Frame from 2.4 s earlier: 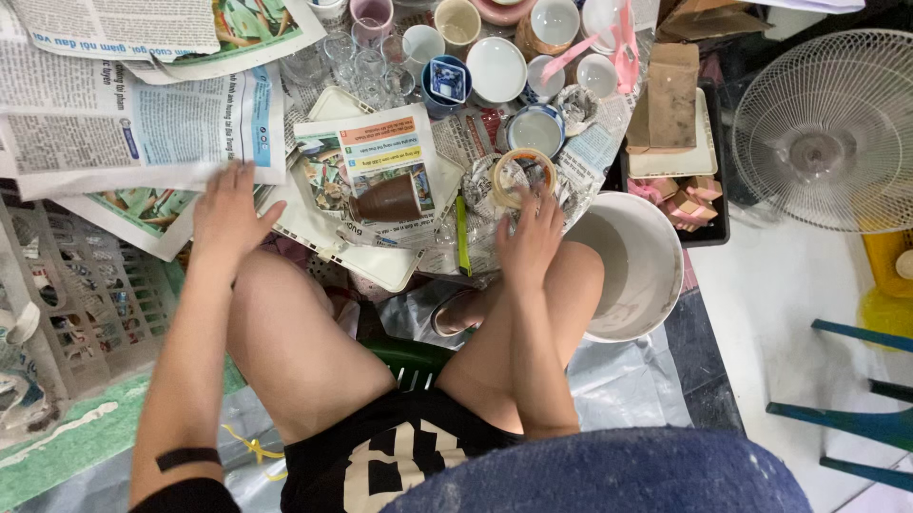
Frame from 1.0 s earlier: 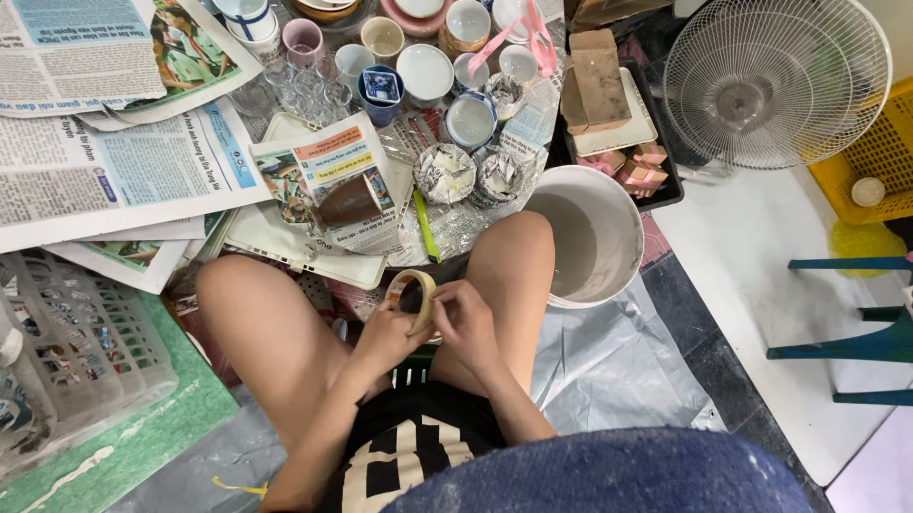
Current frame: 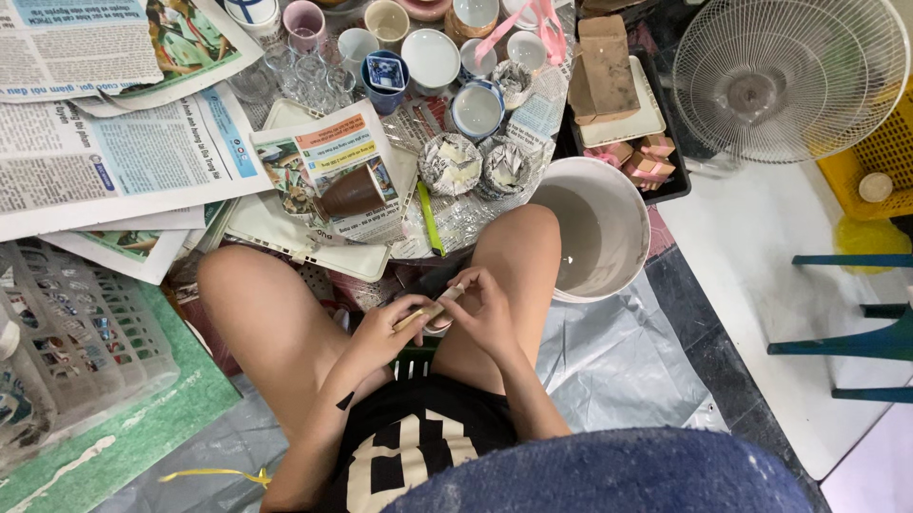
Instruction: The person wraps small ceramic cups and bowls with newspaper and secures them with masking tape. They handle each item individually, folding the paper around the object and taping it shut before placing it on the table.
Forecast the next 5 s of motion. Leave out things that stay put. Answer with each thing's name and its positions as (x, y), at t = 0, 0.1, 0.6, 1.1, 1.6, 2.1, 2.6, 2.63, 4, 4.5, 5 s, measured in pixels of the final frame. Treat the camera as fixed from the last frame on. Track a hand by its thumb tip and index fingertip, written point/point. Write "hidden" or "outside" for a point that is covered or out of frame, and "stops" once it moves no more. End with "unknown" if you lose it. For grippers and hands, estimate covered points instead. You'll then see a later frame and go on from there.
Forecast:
masking tape roll: (415, 316) (411, 314) (414, 314) (430, 333) (440, 319) (392, 314) (381, 311) (380, 312) (382, 309) (393, 298) (403, 297)
small piece of masking tape: hidden hidden hidden hidden hidden (431, 242) (413, 230) (412, 231) (416, 252) stops
left hand: (425, 317)/(429, 301) (424, 318)/(427, 299) (416, 309)/(418, 308) (438, 301)/(444, 310) (442, 282)/(449, 291) (386, 285)/(395, 294) (368, 277)/(375, 290) (368, 278)/(375, 290) (372, 278)/(380, 289) (409, 291)/(414, 276) (417, 298)/(413, 265)
right hand: (447, 301)/(461, 287) (446, 294)/(458, 284) (436, 298)/(448, 267) (449, 328)/(453, 321) (446, 330)/(450, 328) (424, 258)/(435, 232) (417, 256)/(413, 222) (417, 256)/(413, 219) (427, 273)/(426, 260) (412, 285)/(412, 277) (415, 280)/(418, 280)

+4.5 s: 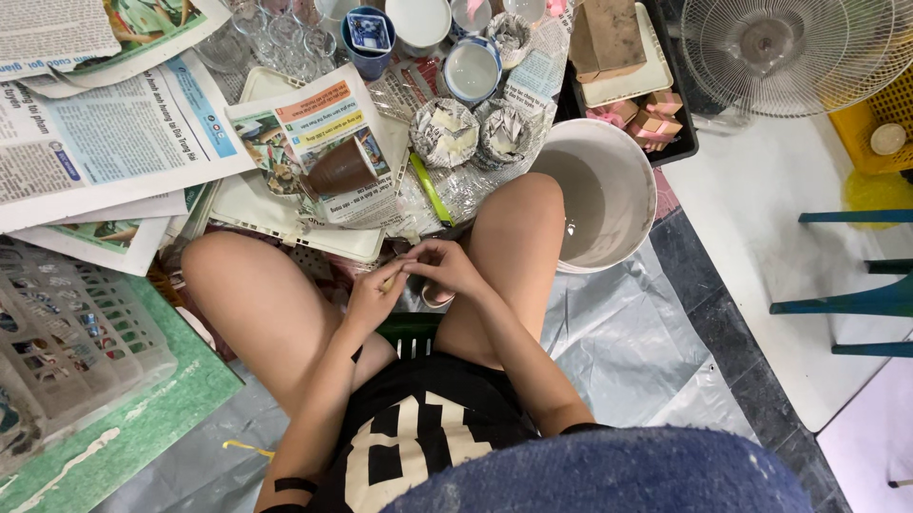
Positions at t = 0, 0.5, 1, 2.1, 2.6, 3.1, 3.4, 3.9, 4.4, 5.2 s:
masking tape roll: (389, 281) (400, 278) (407, 286) (396, 289) (369, 290) (373, 291) (334, 279) (361, 271) (361, 270) (372, 274)
small piece of masking tape: hidden hidden hidden hidden hidden hidden (421, 278) (441, 238) (434, 230) (431, 237)
left hand: (405, 274)/(409, 258) (413, 280)/(408, 246) (428, 303)/(421, 259) (412, 281)/(409, 276) (413, 294)/(406, 292) (412, 289)/(405, 290) (334, 247)/(344, 249) (361, 255)/(367, 254) (363, 258)/(368, 255) (384, 269)/(384, 258)
right hand: (407, 267)/(407, 258) (411, 261)/(414, 260) (413, 268)/(414, 261) (419, 272)/(442, 251) (421, 289)/(413, 263) (419, 287)/(419, 281) (420, 275)/(423, 276) (431, 235)/(450, 233) (424, 233)/(447, 208) (441, 240)/(447, 225)

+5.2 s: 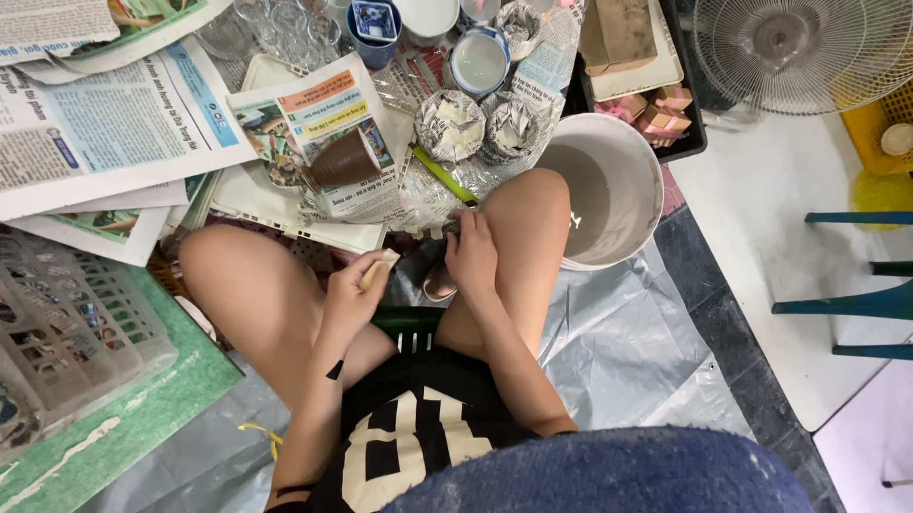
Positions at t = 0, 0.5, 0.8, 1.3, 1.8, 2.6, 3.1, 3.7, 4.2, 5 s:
masking tape roll: (375, 271) (411, 283) (420, 291) (410, 296) (395, 302) (353, 277) (349, 277) (348, 279) (348, 278) (380, 288)
small piece of masking tape: hidden hidden hidden hidden hidden (458, 216) (458, 224) (443, 235) stops
left hand: (387, 265)/(387, 254) (426, 291)/(402, 240) (435, 303)/(433, 265) (425, 304)/(415, 277) (418, 303)/(415, 298) (351, 258)/(357, 254) (348, 264)/(354, 259) (350, 268)/(355, 264) (351, 266)/(357, 262) (431, 278)/(435, 240)
right hand: (446, 237)/(452, 222) (427, 279)/(431, 260) (437, 274)/(437, 268) (435, 281)/(443, 276) (425, 298)/(424, 289) (448, 225)/(461, 207) (449, 226)/(466, 215) (446, 230)/(454, 232) (449, 231)/(457, 235) (452, 224)/(452, 225)

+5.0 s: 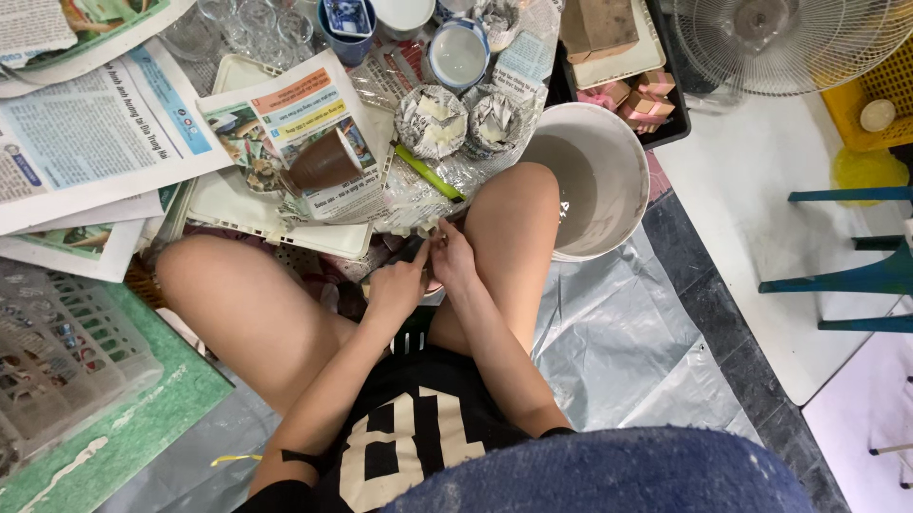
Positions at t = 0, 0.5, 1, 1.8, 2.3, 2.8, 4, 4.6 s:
masking tape roll: (371, 288) (376, 281) (375, 280) (365, 284) (366, 288) (363, 295) (361, 290) (401, 280)
left hand: (423, 277)/(426, 238) (414, 267)/(414, 228) (421, 267)/(418, 222) (404, 265)/(418, 225) (404, 267)/(417, 223) (409, 276)/(417, 229) (409, 278)/(412, 228) (395, 270)/(387, 234)
right hand: (442, 221)/(443, 222) (442, 222)/(447, 222) (442, 221)/(448, 218) (441, 238)/(440, 234) (447, 242)/(444, 236) (441, 230)/(446, 229) (444, 219)/(447, 223) (435, 257)/(432, 248)

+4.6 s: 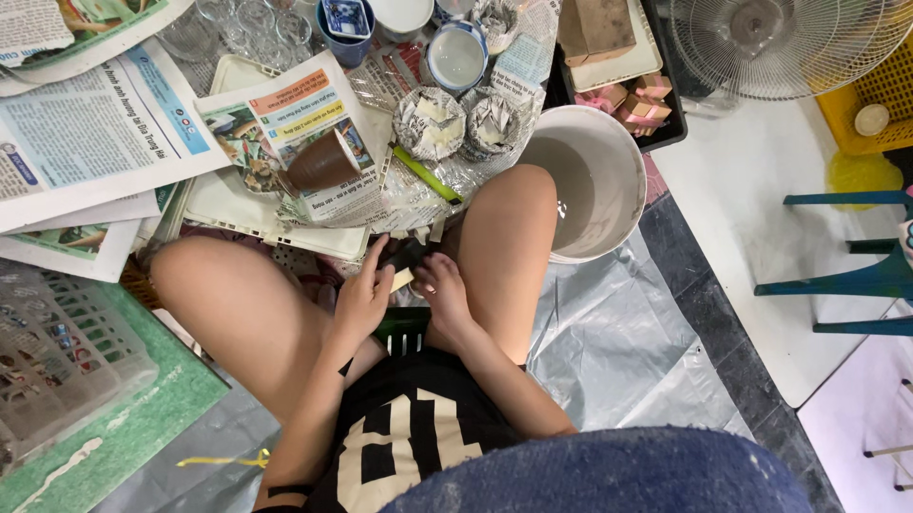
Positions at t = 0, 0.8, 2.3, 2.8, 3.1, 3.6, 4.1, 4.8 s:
masking tape roll: (398, 281) (522, 121) (483, 115) (499, 128) stops
small newspaper sheet with orange and yellow stripes: (300, 140) (300, 140) (288, 139) (293, 134) (296, 135) (319, 139) (317, 142) (329, 145)
left hand: (392, 271)/(384, 235) (348, 241)/(346, 219) (342, 252)/(317, 206) (321, 195)/(309, 180) (305, 173)/(289, 155) (335, 207)/(315, 160) (341, 213)/(318, 163) (319, 219)/(302, 187)
right hand: (432, 258)/(429, 249) (549, 116)/(542, 119) (513, 110)/(528, 99) (345, 204)/(323, 157) (323, 153)/(325, 142) (334, 154)/(336, 147) (349, 185)/(334, 165) (352, 186)/(325, 156)

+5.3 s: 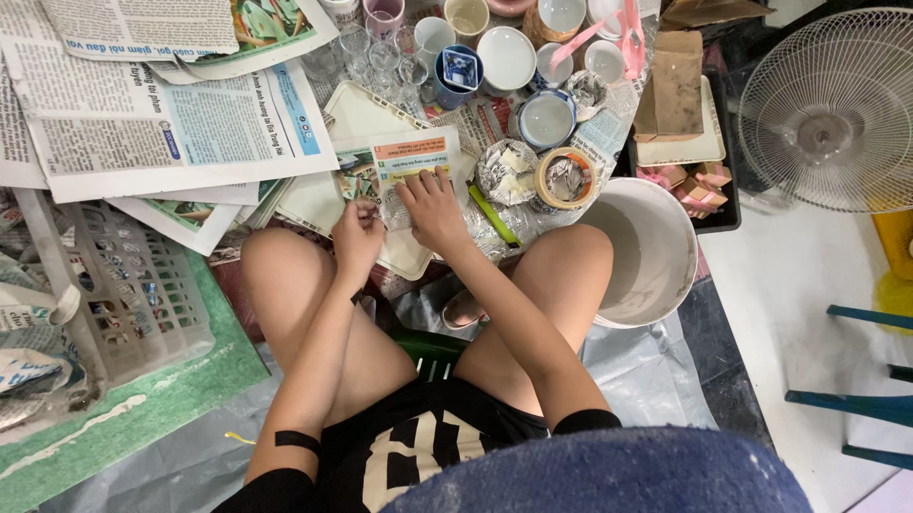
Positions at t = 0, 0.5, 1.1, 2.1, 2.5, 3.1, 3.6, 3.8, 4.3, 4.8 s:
small piece of masking tape: hidden hidden hidden hidden hidden hidden hidden hidden (453, 263) (457, 283)
left hand: (377, 220)/(370, 207) (392, 226)/(382, 217) (395, 223)/(389, 201) (411, 237)/(400, 193) (402, 231)/(382, 213) (397, 220)/(392, 194) (399, 221)/(390, 197) (400, 223)/(373, 188) (406, 220)/(381, 194) (402, 217)/(371, 189)
right hand: (419, 217)/(400, 185) (413, 227)/(402, 185) (414, 230)/(406, 186) (445, 212)/(442, 212) (448, 209)/(445, 213) (456, 218)/(464, 202) (460, 270)/(461, 260) (460, 259)/(462, 256) (457, 267)/(457, 263) (460, 294)/(456, 286)

